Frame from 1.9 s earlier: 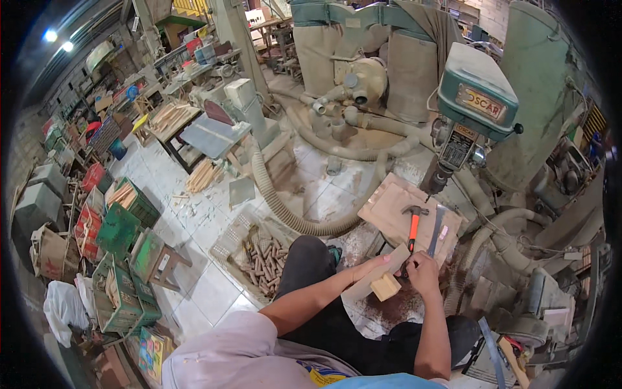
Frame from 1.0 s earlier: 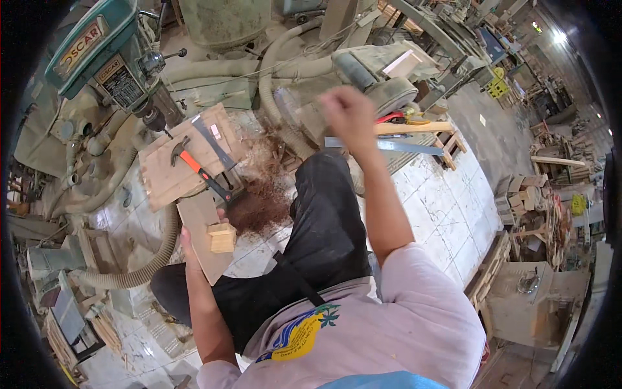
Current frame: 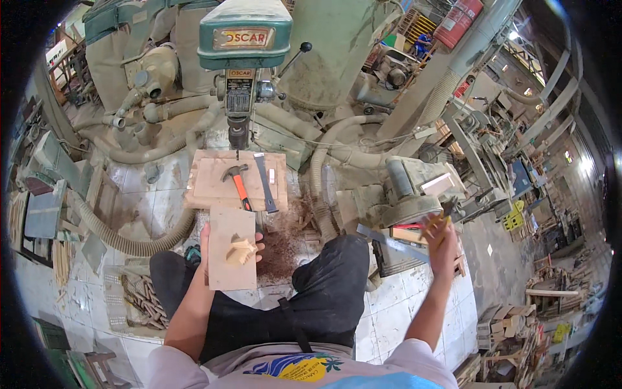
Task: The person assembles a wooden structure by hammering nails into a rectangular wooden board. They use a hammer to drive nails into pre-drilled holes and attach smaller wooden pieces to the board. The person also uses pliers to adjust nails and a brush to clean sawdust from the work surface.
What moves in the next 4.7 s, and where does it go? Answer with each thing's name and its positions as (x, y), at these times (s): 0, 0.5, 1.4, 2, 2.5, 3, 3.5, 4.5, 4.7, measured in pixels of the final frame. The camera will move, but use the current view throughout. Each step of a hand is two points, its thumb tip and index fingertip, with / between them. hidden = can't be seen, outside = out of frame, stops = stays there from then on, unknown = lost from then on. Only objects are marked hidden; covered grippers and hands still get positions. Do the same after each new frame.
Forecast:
rectangular board with small wooden block: (232, 249) (227, 255) (233, 253) (254, 260) (241, 258) (239, 262) stops
yellow-handled pliers: (444, 220) (273, 205) (266, 223) (279, 215) (287, 205) (292, 195) (287, 202) (253, 224) (255, 225)
left hand: (203, 221)/(251, 222) (197, 228)/(248, 229) (208, 224)/(256, 229) (234, 229)/(274, 238) (215, 228)/(265, 234) (213, 228)/(264, 235) (217, 232)/(268, 242) (224, 231)/(258, 236) (225, 231)/(261, 236)
right hand: (449, 223)/(439, 215) (279, 217)/(274, 207) (279, 229)/(266, 210) (280, 220)/(281, 217) (292, 203)/(287, 197) (304, 197)/(292, 188) (292, 204)/(284, 201) (267, 234)/(262, 223) (266, 235)/(265, 224)

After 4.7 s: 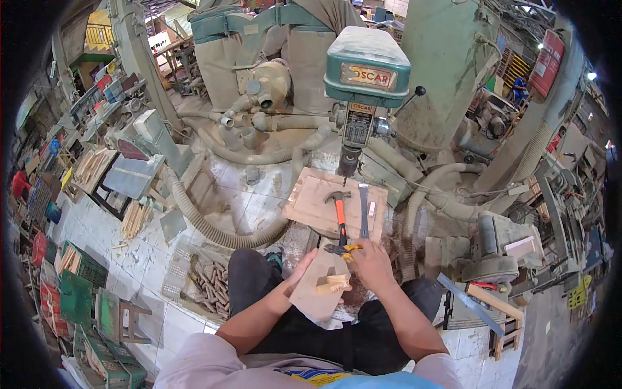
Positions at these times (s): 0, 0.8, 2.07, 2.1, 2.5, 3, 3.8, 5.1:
rectangular board with small wooden block: (322, 282) (300, 252) (286, 244) (286, 245) (290, 243) (284, 241) (319, 247) (344, 263)
yellow-handled pliers: (345, 251) (348, 248) (337, 262) (336, 262) (315, 270) (328, 272) (376, 237) (477, 312)
left hand: (315, 249)/(347, 262) (270, 229)/(312, 223) (255, 224)/(289, 219) (255, 224)/(287, 219) (261, 227)/(288, 219) (253, 226)/(286, 214) (299, 240)/(313, 239) (330, 259)/(335, 250)
right hand: (352, 263)/(354, 253) (353, 260)/(354, 248) (340, 272)/(342, 263) (341, 272)/(342, 263) (325, 281)/(324, 272) (325, 281)/(323, 277) (367, 245)/(370, 251) (523, 254)/(523, 261)

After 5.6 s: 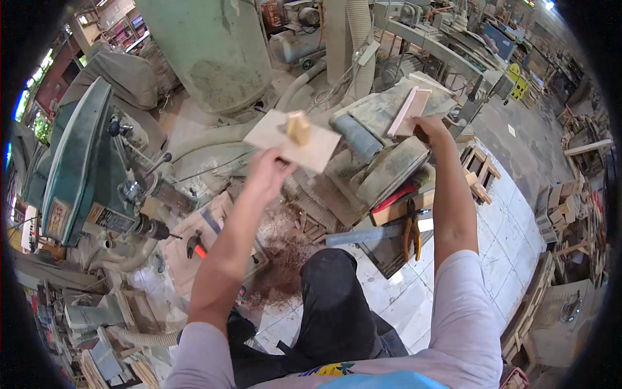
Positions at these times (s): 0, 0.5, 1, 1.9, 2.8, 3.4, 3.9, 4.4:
rectangular board with small wooden block: (293, 140) (382, 119) stops
yellow-handled pliers: (412, 231) (412, 231) (412, 231) (412, 231) (412, 231) (417, 215) (361, 266) (297, 288)
long board with white edge strips: (409, 113) (448, 92) (261, 196) (225, 271) (217, 291) (205, 292) (201, 283) (207, 287)
left hand: (280, 146)/(282, 143) (375, 130)/(374, 140) (239, 162)/(240, 137) (226, 290)/(208, 272) (197, 289)/(228, 276) (175, 285)/(200, 270) (189, 282)/(190, 269) (196, 288)/(189, 272)
right hand: (411, 116)/(414, 121) (453, 107)/(452, 113) (280, 240)/(289, 230) (222, 239)/(222, 239) (237, 244)/(242, 246) (411, 220)/(429, 202) (374, 254)/(362, 233) (307, 279)/(294, 266)

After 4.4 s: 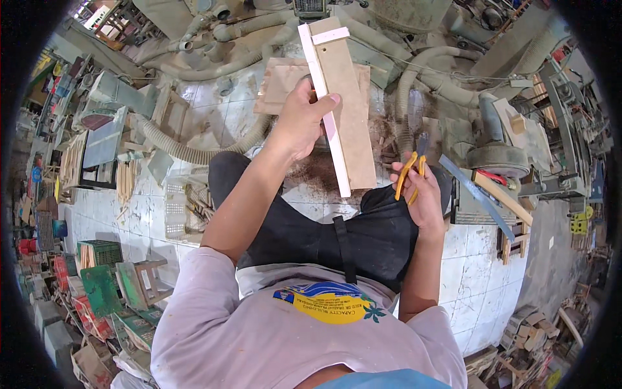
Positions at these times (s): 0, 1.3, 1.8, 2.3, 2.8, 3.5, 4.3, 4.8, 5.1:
yellow-handled pliers: (413, 168) (415, 167) (416, 167) (436, 180) (480, 201) (473, 203) stops
long board with white edge strips: (338, 107) (313, 132) (321, 130) (328, 132) (322, 139) (294, 165) (296, 168) (273, 164) (267, 160)
left hand: (337, 97)/(335, 83) (296, 96)/(345, 102) (289, 89)/(356, 96) (297, 90)/(346, 96) (307, 123)/(316, 121) (296, 139)/(298, 141) (290, 141)/(296, 146) (277, 140)/(288, 145) (271, 138)/(285, 140)
right hand: (413, 171)/(406, 155) (409, 172)/(405, 159) (412, 170)/(410, 157) (443, 180)/(427, 161) (474, 208)/(484, 201) (354, 110)/(356, 100) (332, 115)/(338, 97) stops

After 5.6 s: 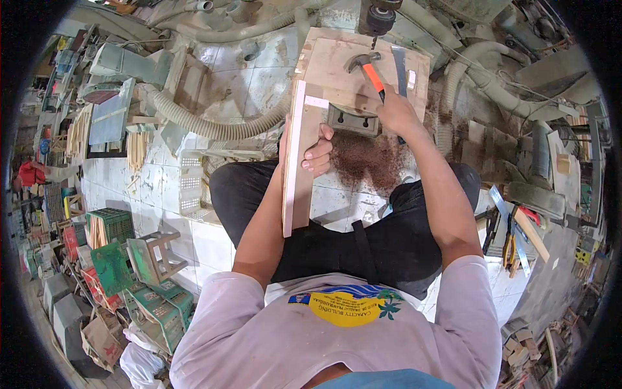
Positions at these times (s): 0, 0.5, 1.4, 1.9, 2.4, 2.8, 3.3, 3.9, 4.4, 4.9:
long board with white edge strips: (304, 158) (314, 151) (291, 155) (293, 156) (295, 155) (296, 155) (296, 155) (353, 177) (366, 181) (370, 183)
left hand: (291, 117)/(328, 136) (305, 116)/(317, 126) (273, 114)/(317, 121) (269, 114)/(324, 118) (270, 114)/(329, 119) (270, 114)/(330, 119) (271, 114)/(331, 118) (335, 130)/(359, 140) (359, 141)/(361, 117) (370, 151)/(371, 124)
right hand: (382, 107)/(387, 88) (380, 107)/(387, 87) (384, 107)/(387, 88) (385, 107)/(389, 88) (383, 106)/(388, 89) (383, 105)/(387, 85) (379, 105)/(383, 83) (344, 106)/(340, 90) (389, 93)/(374, 87) (403, 98)/(387, 87)

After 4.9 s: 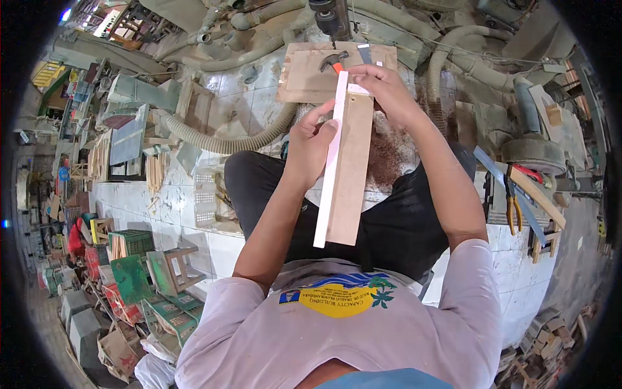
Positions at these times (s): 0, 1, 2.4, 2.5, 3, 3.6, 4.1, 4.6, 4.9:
long board with white edge strips: (345, 159) (331, 148) (327, 126) (324, 127) (314, 131) (316, 153) (327, 146) (318, 148) (319, 149)
claw hammer with orange and black handle: (338, 67) (338, 67) (338, 67) (338, 67) (343, 74) (340, 78) (344, 74) (340, 108) (340, 111)
left hand: (336, 128)/(336, 107) (325, 145)/(325, 117) (332, 145)/(310, 109) (327, 142)/(306, 107) (325, 135)/(304, 110) (315, 135)/(325, 136) (322, 134)/(325, 140) (312, 130)/(310, 142) (313, 131)/(311, 141)
right hand: (359, 79)/(346, 74) (361, 77)/(349, 74) (360, 75)/(349, 76) (362, 76)/(352, 79) (359, 114)/(360, 95) (355, 102)/(358, 87) (357, 104)/(356, 100) (354, 124)/(349, 102) (355, 128)/(349, 107)

